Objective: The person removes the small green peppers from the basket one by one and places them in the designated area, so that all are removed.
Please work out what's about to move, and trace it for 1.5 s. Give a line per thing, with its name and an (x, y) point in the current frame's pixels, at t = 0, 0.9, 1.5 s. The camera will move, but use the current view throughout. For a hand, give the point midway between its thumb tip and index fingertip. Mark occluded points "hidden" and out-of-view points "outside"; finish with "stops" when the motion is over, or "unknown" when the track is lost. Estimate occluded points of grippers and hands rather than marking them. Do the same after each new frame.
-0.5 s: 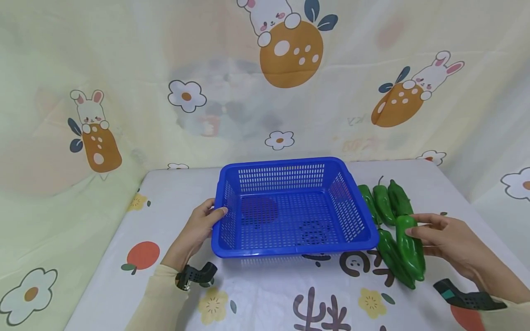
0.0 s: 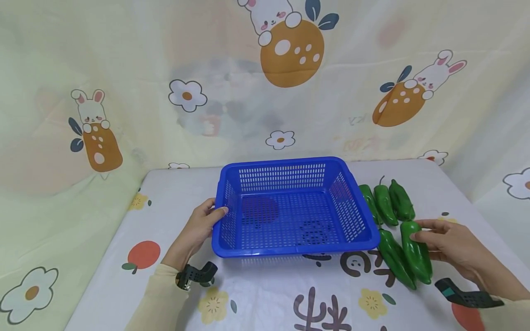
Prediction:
right hand: (417, 226) (412, 233) (410, 235)

